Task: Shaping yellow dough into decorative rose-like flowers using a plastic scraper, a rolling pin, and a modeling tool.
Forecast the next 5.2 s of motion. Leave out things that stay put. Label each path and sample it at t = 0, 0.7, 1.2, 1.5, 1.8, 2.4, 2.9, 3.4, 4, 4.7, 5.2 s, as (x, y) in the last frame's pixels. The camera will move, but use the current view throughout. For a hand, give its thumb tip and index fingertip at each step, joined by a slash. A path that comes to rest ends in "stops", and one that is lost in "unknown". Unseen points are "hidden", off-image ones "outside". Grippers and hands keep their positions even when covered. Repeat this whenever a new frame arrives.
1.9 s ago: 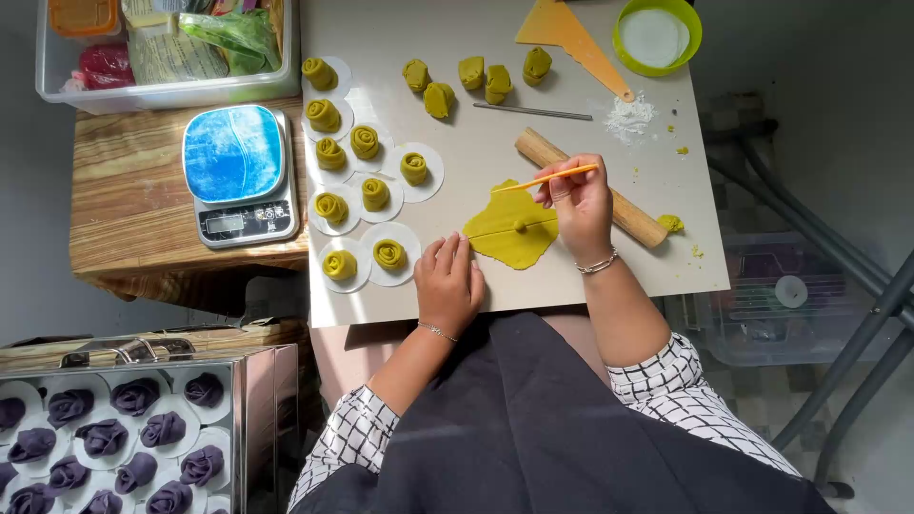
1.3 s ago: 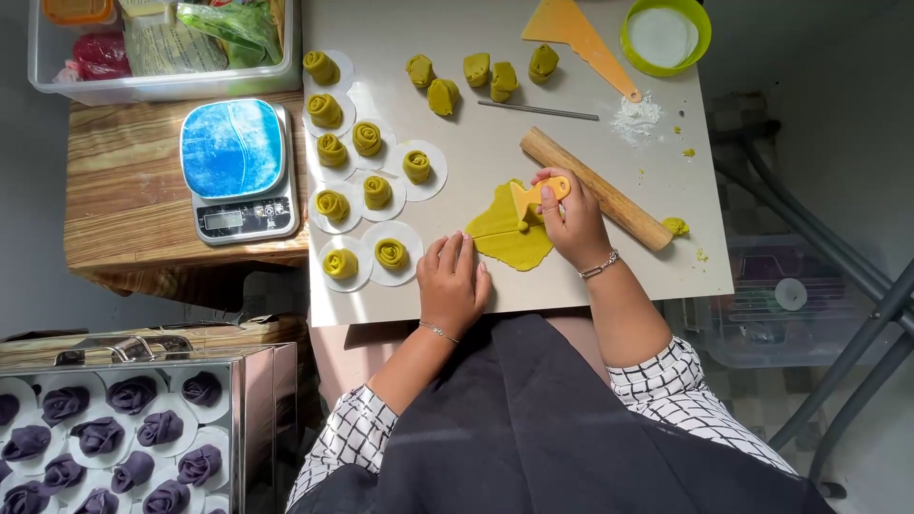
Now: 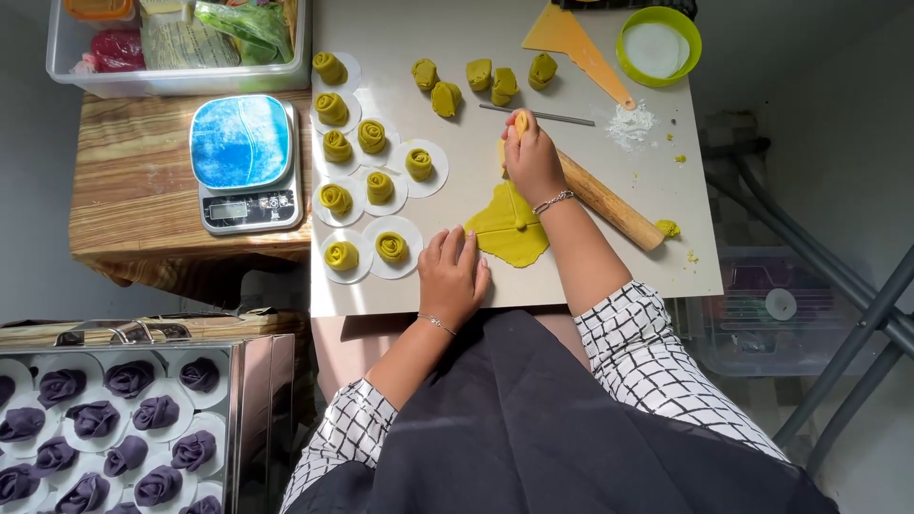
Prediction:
small orange plastic scraper: (514, 136) (555, 237) (548, 235) (545, 235) (544, 234) (556, 279) (610, 254) (620, 244) (601, 252) (573, 252) (570, 254)
left hand: (482, 263)/(475, 233) (481, 261)/(472, 232) (481, 261)/(472, 232) (481, 260)/(472, 232) (480, 260)/(473, 232) (482, 262)/(476, 230) (484, 263)/(478, 232) (486, 261)/(479, 231) (485, 260)/(479, 230) (482, 261)/(479, 231) (533, 267)/(520, 239)
right hand: (509, 131)/(509, 123) (565, 230)/(558, 225) (557, 228)/(551, 221) (551, 229)/(548, 222) (546, 227)/(543, 224) (556, 272)/(550, 270) (607, 256)/(596, 246) (629, 255)/(632, 254) (625, 261)/(619, 252) (595, 255)/(585, 249) (590, 254)/(577, 246)

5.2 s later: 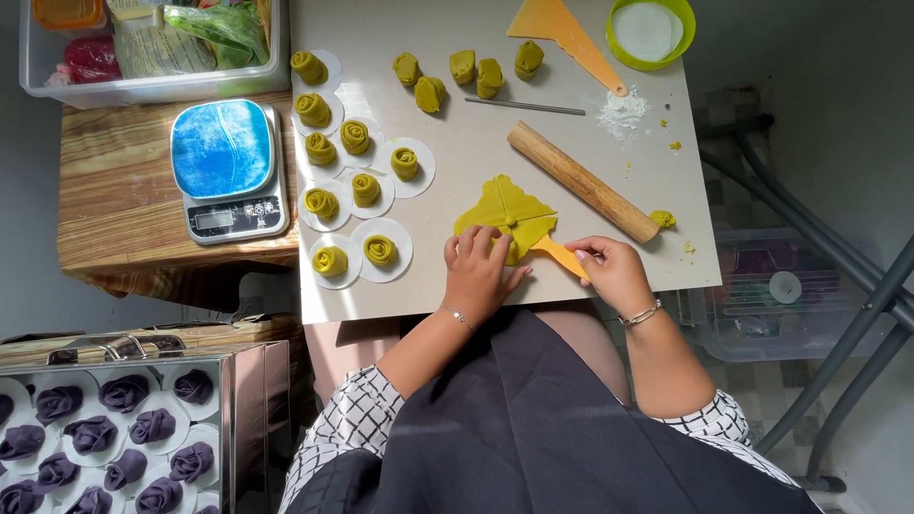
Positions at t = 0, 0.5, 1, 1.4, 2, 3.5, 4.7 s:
small orange plastic scraper: (560, 254) (564, 254) (573, 245) (575, 244) (631, 263) stops
left hand: (524, 268)/(509, 240) (525, 248)/(531, 241) (524, 245)/(527, 243) (522, 242)/(523, 242) (505, 232)/(503, 223) (496, 214)/(503, 202) (505, 227)/(509, 194)
right hand: (581, 253)/(568, 246) (584, 250)/(571, 246) (607, 247)/(591, 244) (566, 248)/(568, 228) (525, 210)/(519, 207) (525, 209)/(524, 204) (525, 221)/(536, 224)

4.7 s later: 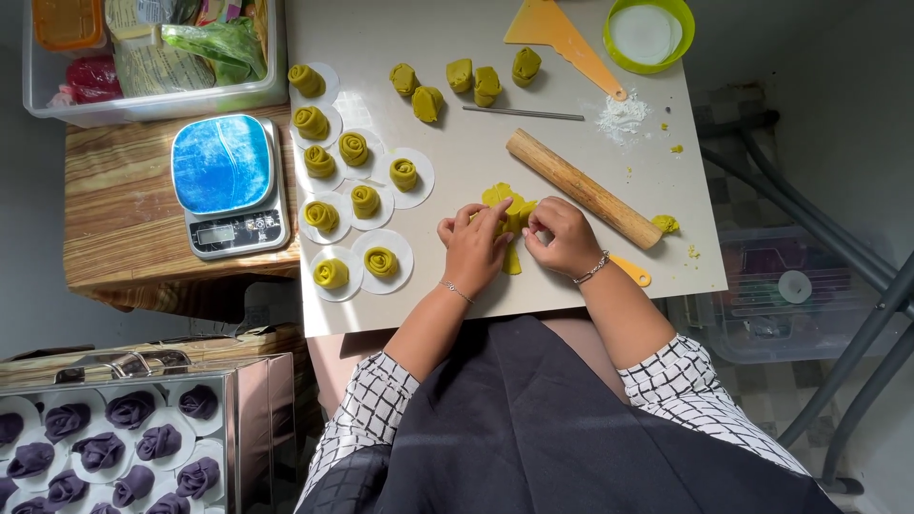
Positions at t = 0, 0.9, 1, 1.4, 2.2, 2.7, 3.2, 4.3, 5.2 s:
left hand: (505, 235)/(509, 202) (502, 231)/(506, 202) (503, 230)/(507, 203) (503, 230)/(504, 202) (505, 226)/(503, 220) stops
right hand: (525, 229)/(536, 232) (516, 230)/(519, 214) stops

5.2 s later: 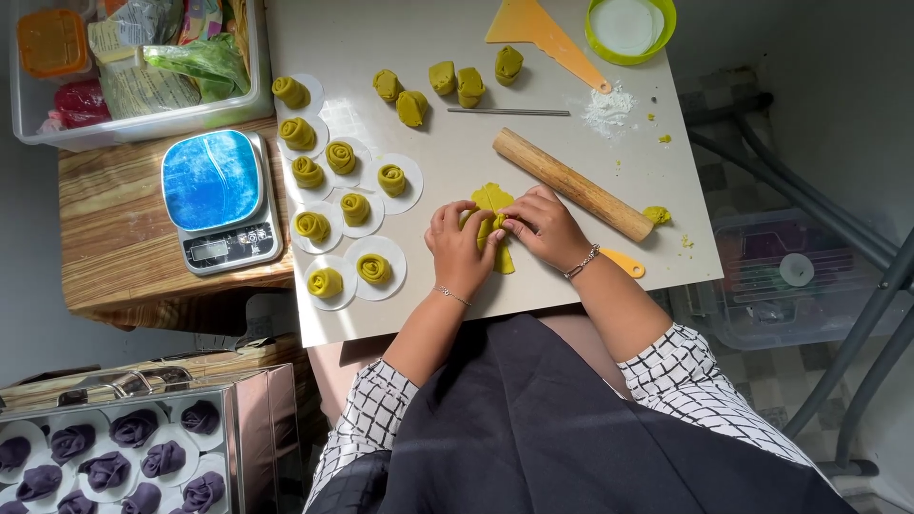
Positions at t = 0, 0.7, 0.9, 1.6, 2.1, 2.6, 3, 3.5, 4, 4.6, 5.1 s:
small orange plastic scraper: (624, 263) (624, 263) (624, 263) (624, 263) (624, 263) (624, 263) (582, 259) (592, 245) (574, 244) (550, 225) (529, 202)
wooden rolling pin: (573, 186) (573, 186) (573, 186) (573, 186) (567, 185) (579, 165) stops
left hand: (498, 233)/(490, 218) (501, 235)/(492, 219) (500, 235)/(491, 218) (504, 238)/(494, 223) (496, 236)/(491, 224) (492, 234)/(489, 227) (494, 232)/(492, 224) (488, 229)/(488, 223) (479, 201)/(479, 188) (490, 205)/(473, 166) (490, 205)/(469, 166)
right hand: (503, 221)/(501, 215) (505, 222)/(503, 215) (506, 220)/(503, 216) (546, 197)/(539, 190) (598, 220)/(583, 196) (595, 214)/(595, 194) (604, 280)/(610, 260) (615, 263)/(610, 244) (592, 264)/(590, 246) (568, 242)/(566, 229) (549, 215)/(545, 204)

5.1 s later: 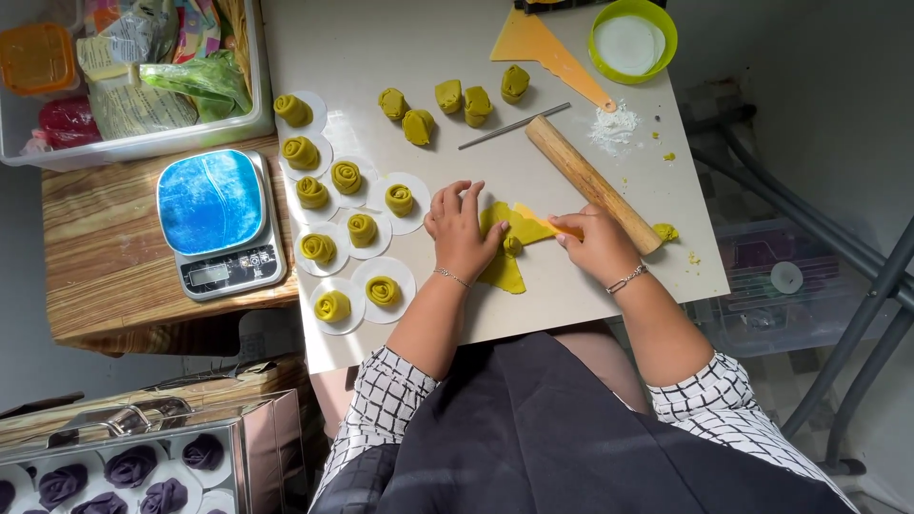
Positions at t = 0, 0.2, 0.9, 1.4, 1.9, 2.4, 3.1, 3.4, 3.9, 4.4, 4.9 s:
small orange plastic scraper: (546, 223) (536, 217) (541, 219) (550, 221) (542, 207) (541, 189) (589, 256) (573, 315) (532, 307) (516, 304) (513, 314)
left hand: (503, 225)/(482, 186) (503, 225)/(485, 190) (510, 226)/(501, 204) (516, 225)/(505, 190) (517, 226)/(502, 188) (504, 213)/(504, 196) (464, 214)/(478, 192) (473, 279)/(475, 246) (493, 297)/(485, 266) (491, 302)/(488, 276) (490, 303)/(485, 277)
right hand: (564, 235)/(558, 223) (558, 227)/(550, 216) (567, 228)/(555, 217) (571, 234)/(562, 220) (561, 221)/(552, 200) (562, 208)/(557, 188) (610, 273)/(603, 251) (591, 338)/(581, 318) (544, 332)/(540, 310) (519, 321)/(521, 296) (523, 325)/(535, 317)

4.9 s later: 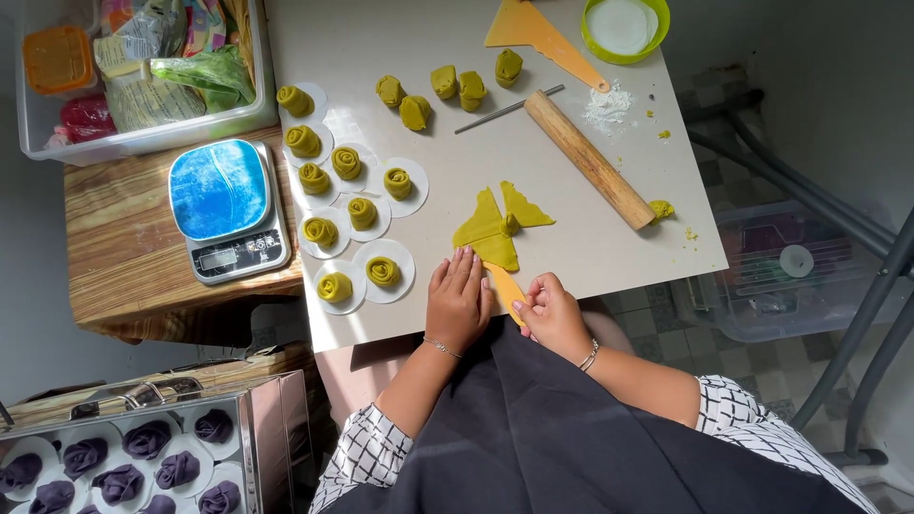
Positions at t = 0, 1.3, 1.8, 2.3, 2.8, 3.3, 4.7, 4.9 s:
small orange plastic scraper: (507, 291) (518, 294) (526, 295) (526, 306) (584, 258) (568, 210) (557, 158) (557, 158)
thin metal modeling rod: (508, 109) (508, 109) (508, 109) (508, 109) (508, 109) (508, 109) (499, 116) (484, 131)
left hand: (485, 281)/(480, 256) (472, 275)/(473, 255) (486, 289)/(490, 265) (488, 293)/(493, 268) (482, 283)/(486, 273) (494, 290)/(498, 267) (483, 290)/(483, 282) (483, 289)/(483, 281)
right hand: (518, 303)/(530, 295) (534, 307)/(545, 299) (547, 313)/(558, 303) (550, 321)/(557, 307) (619, 281)/(627, 269) (581, 240)/(600, 228) (492, 129)/(485, 129) (474, 134)/(472, 137)

